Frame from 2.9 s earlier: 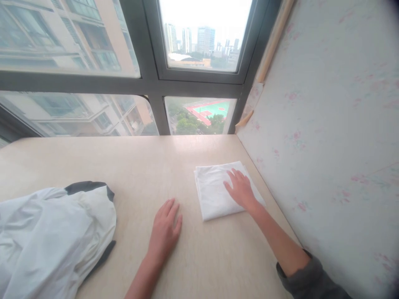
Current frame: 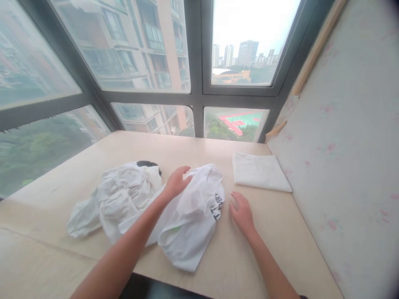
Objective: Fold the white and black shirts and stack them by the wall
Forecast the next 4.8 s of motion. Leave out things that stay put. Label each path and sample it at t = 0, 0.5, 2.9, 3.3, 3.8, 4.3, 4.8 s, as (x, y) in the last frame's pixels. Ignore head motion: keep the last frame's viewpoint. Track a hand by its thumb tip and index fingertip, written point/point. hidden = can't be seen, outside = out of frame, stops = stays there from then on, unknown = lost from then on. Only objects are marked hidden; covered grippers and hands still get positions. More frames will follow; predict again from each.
white tank top with black lettering: (190, 212) (179, 215) (212, 194) (213, 206) stops
left hand: (193, 175)/(191, 171) (169, 240)/(166, 233) (151, 74)/(148, 76) (185, 132)/(184, 130) (172, 163)/(173, 159) (147, 195)/(151, 186) (154, 220)/(152, 210)
right hand: (232, 204)/(231, 194) (210, 201)/(195, 200) (276, 62)/(279, 66) (237, 127)/(239, 128) (243, 153)/(243, 147) (278, 216)/(278, 209) (295, 261)/(289, 245)

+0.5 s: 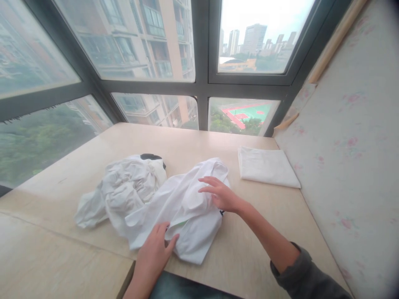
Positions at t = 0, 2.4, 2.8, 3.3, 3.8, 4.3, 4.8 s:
white tank top with black lettering: (184, 209) (219, 189) (217, 200) (218, 197) stops
left hand: (175, 234)/(172, 227) (153, 58)/(150, 60) (189, 125)/(187, 123) (176, 157)/(177, 153) (152, 188)/(155, 179) (159, 213)/(157, 203) (161, 216)/(161, 212)
right hand: (216, 197)/(201, 195) (300, 41)/(303, 46) (244, 119)/(245, 121) (250, 147)/(250, 141) (285, 212)/(286, 205) (302, 257)/(296, 241) (299, 264)/(288, 245)

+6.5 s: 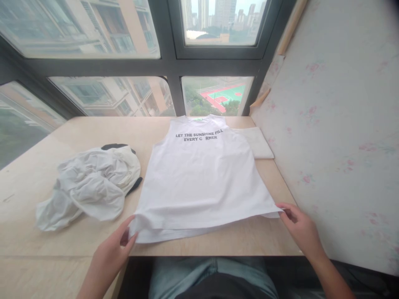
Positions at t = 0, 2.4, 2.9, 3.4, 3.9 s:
white tank top with black lettering: (203, 176) (199, 177) (199, 182) (197, 187) (196, 186)
left hand: (135, 233)/(133, 217) (120, 222)/(120, 216) unknown
right hand: (281, 212)/(277, 207) (283, 196)/(279, 192) (303, 205)/(300, 197) (279, 218)/(277, 212) (267, 175)/(263, 171)

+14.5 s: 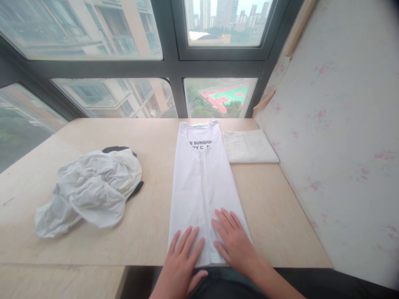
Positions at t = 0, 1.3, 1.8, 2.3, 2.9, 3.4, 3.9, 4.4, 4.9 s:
white tank top with black lettering: (204, 187) (205, 189) (205, 189) (200, 188) (198, 186) (199, 185) (199, 197) (201, 208) (200, 190)
left hand: (202, 268)/(205, 240) (200, 149)/(199, 150) (198, 161)/(199, 156) (193, 163)/(193, 155) (193, 182)/(193, 173) (190, 272)/(195, 252) (173, 287)/(188, 281) (164, 272)/(170, 252) (175, 179)/(175, 171)
right hand: (219, 241)/(211, 222) (204, 150)/(202, 150) (206, 160)/(203, 155) (197, 160)/(195, 154) (201, 179)/(197, 172) (234, 249)/(224, 236) (253, 272)/(232, 266) (257, 239)/(247, 229) (226, 172)/(222, 166)

